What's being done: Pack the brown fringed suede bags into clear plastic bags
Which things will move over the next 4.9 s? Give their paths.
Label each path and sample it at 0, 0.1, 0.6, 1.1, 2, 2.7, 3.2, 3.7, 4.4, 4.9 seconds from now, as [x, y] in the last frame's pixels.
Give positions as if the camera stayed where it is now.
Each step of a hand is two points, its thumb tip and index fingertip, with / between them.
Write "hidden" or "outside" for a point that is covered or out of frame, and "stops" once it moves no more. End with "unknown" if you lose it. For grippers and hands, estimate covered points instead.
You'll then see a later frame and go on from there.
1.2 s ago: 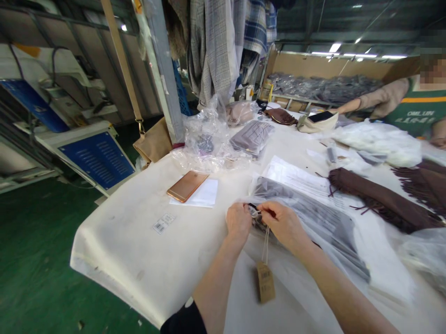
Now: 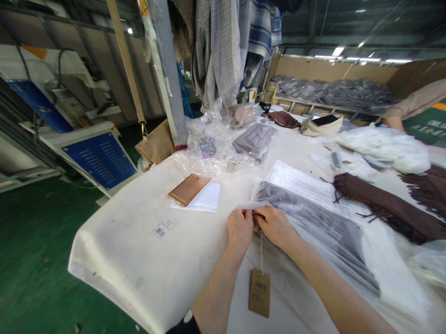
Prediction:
brown cardboard hang tag: [260, 292] [259, 292] [257, 286] [247, 271] stops
right hand: [259, 215]/[254, 221] [259, 214]/[254, 221] [260, 212]/[255, 216] [256, 212]/[253, 216] [256, 213]/[249, 215] stops

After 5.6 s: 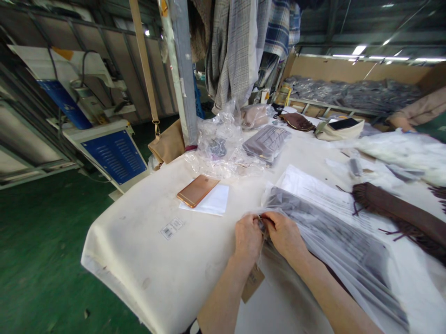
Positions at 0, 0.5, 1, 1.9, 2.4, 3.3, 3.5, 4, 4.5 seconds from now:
brown cardboard hang tag: [253, 283] [254, 281] [259, 270] [259, 254] [266, 255] [267, 254] stops
translucent plastic bag: [332, 260] [331, 260] [332, 259] [331, 261] [336, 268] [335, 269] [336, 270] [340, 272] [341, 273]
brown fringed suede bag: [318, 263] [318, 263] [316, 262] [305, 269] [312, 275] [311, 273] [313, 274] [314, 276] [315, 278]
right hand: [266, 219]/[258, 219] [265, 220]/[258, 220] [261, 220]/[255, 223] [260, 251]/[260, 248] [269, 249]/[272, 251] [269, 249]/[270, 251] [270, 250]/[271, 252] stops

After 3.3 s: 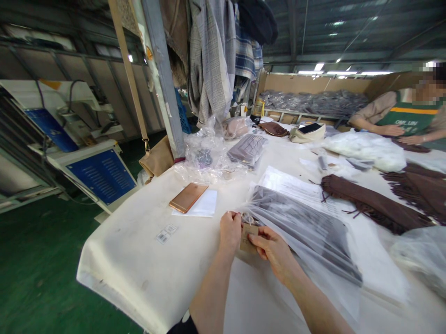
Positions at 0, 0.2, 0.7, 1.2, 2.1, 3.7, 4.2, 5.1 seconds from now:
brown cardboard hang tag: [249, 238] [250, 239] [250, 240] [251, 240] [253, 241] [248, 229] [247, 228] [232, 232]
left hand: [239, 213]/[240, 218] [243, 210]/[243, 216] [243, 208]/[241, 211] [244, 212]/[241, 218] [243, 222]/[241, 220] [241, 239]/[240, 237] [241, 241]/[240, 239] [231, 236]/[234, 231]
right hand: [250, 234]/[252, 237] [250, 235]/[253, 237] [251, 237]/[253, 238] [252, 236]/[254, 239] [254, 239]/[256, 240] [248, 219]/[247, 227] [246, 222]/[247, 229] [252, 235]/[249, 233]

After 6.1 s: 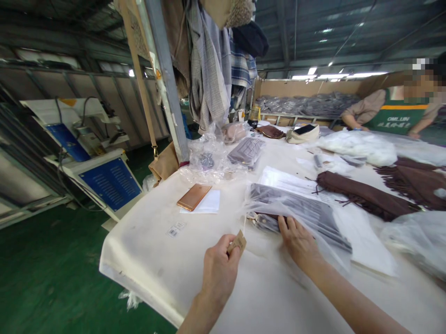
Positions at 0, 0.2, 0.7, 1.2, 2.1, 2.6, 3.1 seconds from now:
brown cardboard hang tag: [238, 243] [235, 242] [240, 242] [239, 242] [267, 229] hidden hidden
translucent plastic bag: [297, 225] [295, 224] [296, 224] [296, 222] [296, 214] [297, 222] [298, 230]
brown fringed suede bag: [283, 227] [282, 225] [285, 225] [288, 226] [289, 218] [296, 222] [296, 232]
left hand: [235, 246]/[240, 244] [233, 244]/[238, 241] [238, 243]/[241, 241] [238, 244]/[240, 242] [267, 229]/[269, 221] [283, 211]/[286, 213] [307, 232]/[310, 235]
right hand: [291, 231]/[279, 218] [289, 228]/[279, 217] [292, 226]/[282, 218] [266, 228]/[282, 216] [284, 217]/[283, 214] [289, 225]/[288, 221] [296, 235]/[286, 230]

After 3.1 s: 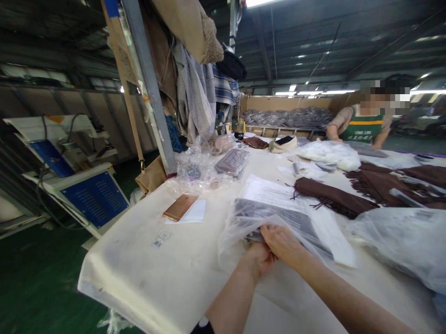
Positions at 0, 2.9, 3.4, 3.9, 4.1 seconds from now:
translucent plastic bag: [274, 232] [312, 232] [328, 230] [296, 322] [289, 317]
brown fringed suede bag: [272, 234] [308, 255] [323, 249] [294, 327] [288, 323]
left hand: [280, 233]/[283, 236] [231, 193]/[232, 194] [251, 184]/[251, 197] [231, 271]/[225, 293] [227, 264]/[224, 276]

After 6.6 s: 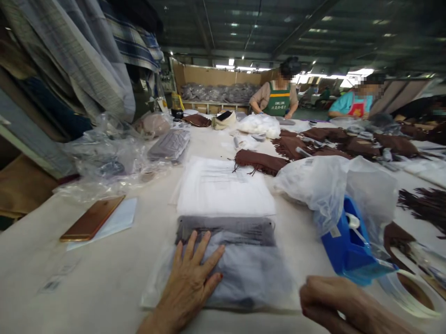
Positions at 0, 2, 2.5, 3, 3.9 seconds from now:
translucent plastic bag: [223, 276] hidden hidden [220, 272] [210, 264]
brown fringed suede bag: [223, 282] hidden hidden [218, 278] [209, 269]
piece of clear tape: hidden [368, 234] [374, 267] [303, 247] [203, 221]

